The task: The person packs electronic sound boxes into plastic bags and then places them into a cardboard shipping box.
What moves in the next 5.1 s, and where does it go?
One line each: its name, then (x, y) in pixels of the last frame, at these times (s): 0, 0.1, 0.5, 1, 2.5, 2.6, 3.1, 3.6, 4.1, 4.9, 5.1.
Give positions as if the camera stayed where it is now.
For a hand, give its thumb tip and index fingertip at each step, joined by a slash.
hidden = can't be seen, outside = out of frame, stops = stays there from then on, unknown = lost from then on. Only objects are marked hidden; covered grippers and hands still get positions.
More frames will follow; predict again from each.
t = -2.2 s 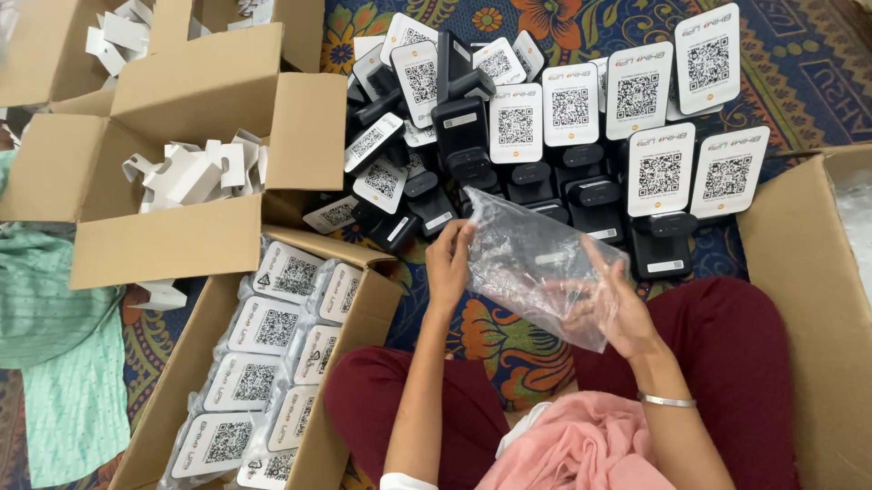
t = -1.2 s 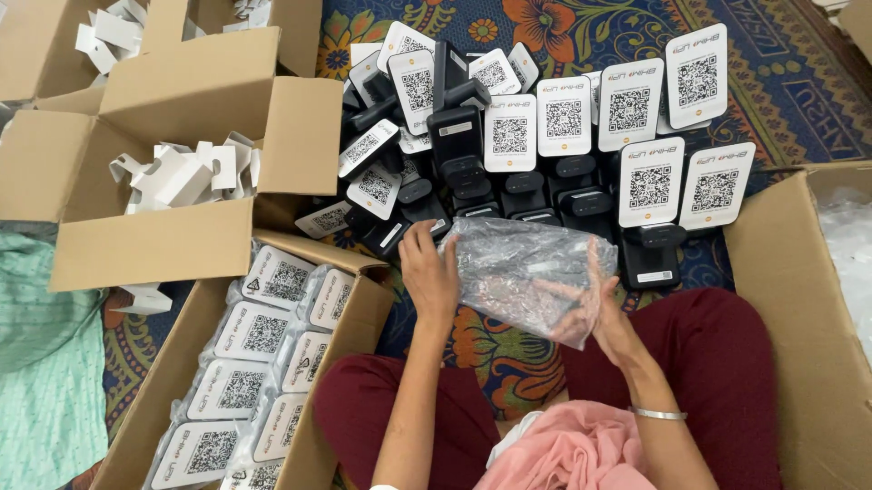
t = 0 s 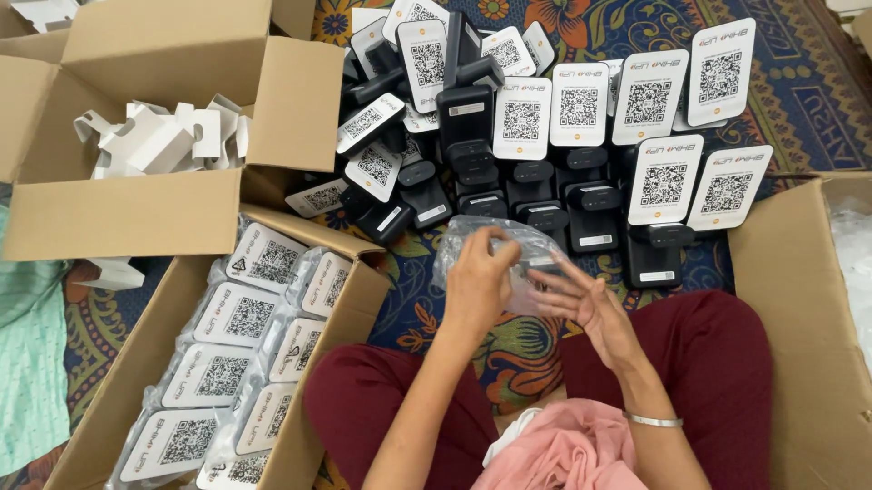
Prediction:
clear plastic bag: (507, 261) (504, 255) (366, 208) (359, 214) (521, 295) (519, 301) (473, 305) (502, 308) (493, 310) (505, 303) (505, 298)
black sound box with white QR panel: (381, 215) (381, 215) (381, 215) (381, 225) (584, 280) (569, 288) (511, 305) (493, 310) (492, 328) stops
left hand: (502, 264)/(514, 252) (473, 257)/(484, 254) (332, 211)/(318, 199) (330, 227)/(318, 203) (503, 295)/(525, 237) (508, 303)/(533, 242) (540, 330)/(570, 275) (547, 331)/(578, 273) (544, 311)/(569, 261) (456, 259)/(461, 250) (426, 266)/(433, 235)
right hand: (604, 281)/(562, 252) (605, 269)/(569, 255) (448, 262)/(446, 244) (383, 236)/(373, 216) (634, 309)/(609, 280) (617, 307)/(595, 287) (556, 312)/(556, 293) (539, 319)/(535, 309) (512, 287)/(515, 287) (570, 292)/(574, 282) (597, 281)/(611, 263)

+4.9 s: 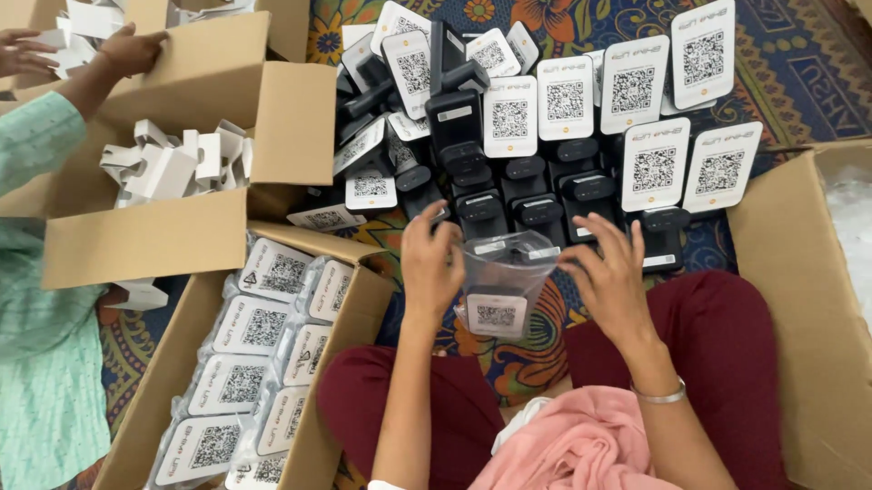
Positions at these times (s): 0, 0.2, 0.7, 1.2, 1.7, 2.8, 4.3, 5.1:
clear plastic bag: (501, 283) (504, 279) (512, 288) (515, 307) (533, 300) (383, 223) (266, 460) (266, 460)
black sound box with white QR panel: (496, 312) (497, 307) (511, 304) (512, 313) (533, 303) (386, 229) (266, 460) (266, 460)
left hand: (450, 245)/(453, 235) (424, 254)/(428, 224) (507, 258)/(506, 250) (524, 266)/(511, 246) (546, 283)/(519, 266) (320, 234)/(335, 236) (465, 248)/(452, 221) (818, 271)/(839, 235)
right hand: (563, 266)/(566, 257) (590, 254)/(604, 235) (534, 284)/(527, 273) (515, 274)/(510, 273) (557, 277)/(558, 277) (371, 238)/(373, 199) (478, 254)/(475, 230) outside

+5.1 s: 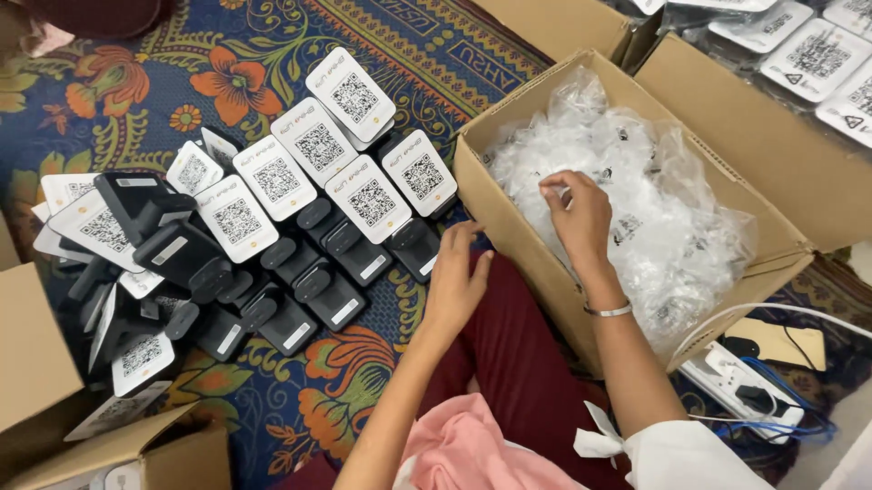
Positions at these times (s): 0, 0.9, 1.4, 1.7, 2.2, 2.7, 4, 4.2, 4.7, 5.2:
clear plastic bag: hidden (324, 347) (298, 359) (299, 359) (324, 354) (319, 323) (322, 333) (322, 329) (382, 312) (90, 432)
left hand: (488, 255)/(479, 224) (285, 347)/(306, 337) (225, 360)/(253, 362) (209, 364)/(226, 369) (222, 359)/(235, 369) (211, 358)/(255, 341) (234, 360)/(222, 328) (222, 361)/(211, 333) (281, 370)/(272, 333) outside
right hand: (538, 196)/(539, 190) (355, 332)/(353, 322) (346, 330)/(346, 321) (368, 300)/(370, 298) (390, 282)/(395, 283) (384, 299)/(378, 299) (375, 308)/(371, 307) (391, 292)/(387, 288) (417, 272)/(410, 270) (317, 363)/(316, 353)

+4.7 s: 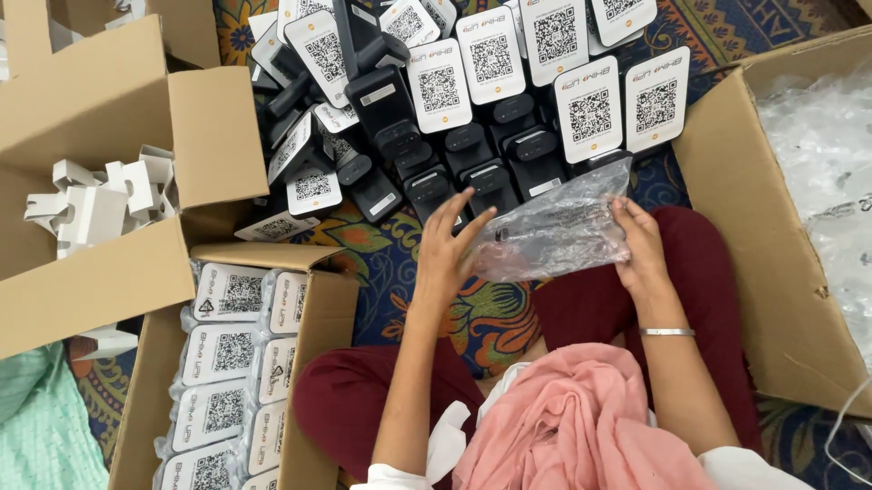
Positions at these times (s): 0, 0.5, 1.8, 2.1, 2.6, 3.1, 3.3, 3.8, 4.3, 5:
clear plastic bag: (556, 229) (316, 222) (395, 234) (415, 233) (424, 239) (438, 236) (441, 236) (446, 257) (443, 257) (457, 242)
black sound box with white QR panel: (379, 102) (379, 102) (504, 263) (493, 264) (486, 272) (538, 244) (579, 214) (533, 254) (527, 270) (519, 256)
left hand: (468, 241)/(490, 200) (276, 259)/(267, 258) (382, 236)/(394, 223) (416, 236)/(422, 207) (409, 236)/(411, 193) (427, 231)/(428, 196) (425, 238)/(449, 206) (446, 243)/(468, 209) (475, 251)/(498, 218) (508, 266)/(527, 222)
right hand: (618, 202)/(607, 198) (479, 251)/(476, 241) (505, 247)/(514, 233) (493, 256)/(506, 236) (500, 307)/(510, 250) (570, 245)/(574, 242) (642, 212)/(610, 202) (595, 228)/(558, 221) (576, 232)/(546, 250) (558, 236)/(550, 235)

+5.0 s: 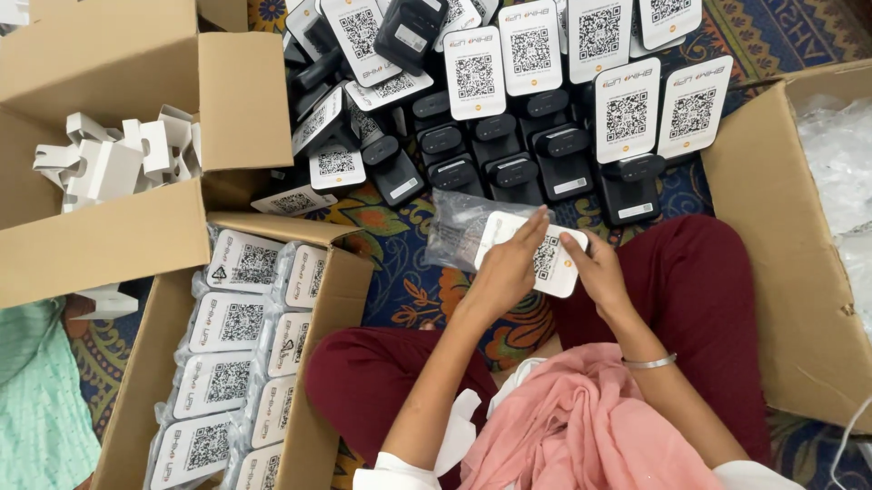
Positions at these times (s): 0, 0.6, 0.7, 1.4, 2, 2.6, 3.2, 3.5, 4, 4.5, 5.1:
clear plastic bag: (470, 234) (513, 241) (517, 247) (488, 287) (494, 257) (492, 248) (491, 231) (486, 233) (495, 254) (501, 266) (500, 254)
black sound box with white QR panel: (531, 253) (505, 250) (503, 257) (493, 291) (494, 282) (492, 275) (490, 263) (489, 265) (494, 270) (501, 274) (500, 252)
left hand: (521, 261)/(544, 218) (553, 278)/(582, 232) (563, 283)/(594, 241) (501, 237)/(510, 210) (461, 238)/(488, 215) (432, 221)/(438, 201) (420, 222)/(386, 184) (467, 245)/(439, 204) (480, 226)/(480, 216) (515, 232)/(502, 217) (501, 230)/(478, 226)
right hand: (571, 236)/(562, 235) (557, 265)/(547, 247) (546, 263)/(541, 239) (513, 257)/(525, 258) (548, 246)/(509, 244) (552, 224)/(551, 216) (553, 198)/(577, 155) (509, 237)/(517, 205) (512, 227)/(504, 222) (493, 235)/(490, 233) (527, 237)/(536, 230)

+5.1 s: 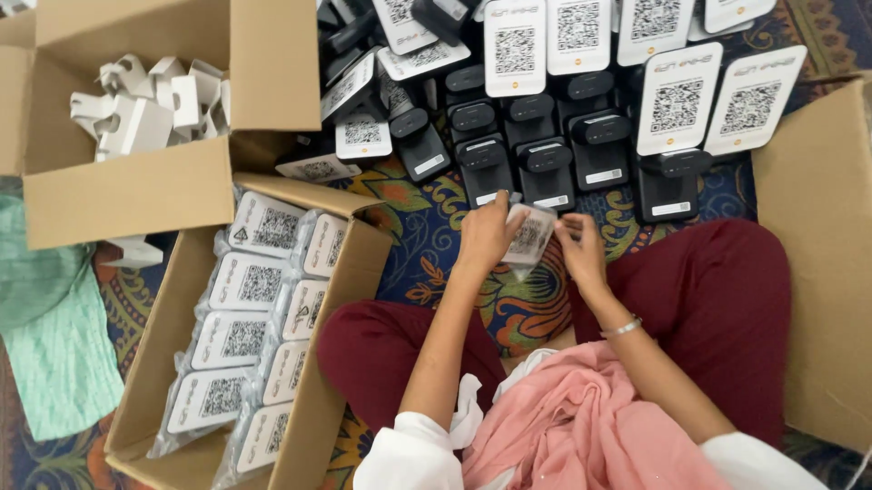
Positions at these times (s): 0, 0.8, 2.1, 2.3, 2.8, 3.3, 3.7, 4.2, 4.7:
clear plastic bag: (526, 238) (390, 133) (263, 221) (268, 230) (281, 220) stops
black sound box with white QR panel: (526, 235) (393, 135) (263, 222) (267, 230) (281, 220) stops
clear plastic bag: hidden hidden hidden hidden hidden hidden outside (547, 215) (537, 215)
left hand: (530, 214)/(506, 207) (361, 173)/(355, 170) (270, 255)/(262, 266) (250, 245)/(219, 241) (532, 167)/(533, 151) (834, 201)/(857, 175) (765, 189)/(758, 163) (478, 188)/(475, 193) (489, 185)/(515, 184)
right hand: (556, 223)/(567, 216) (398, 176)/(433, 103) (270, 215)/(229, 201) (287, 240)/(259, 194) (701, 175)/(715, 139) outside outside (598, 189)/(603, 182) (591, 187)/(586, 190)

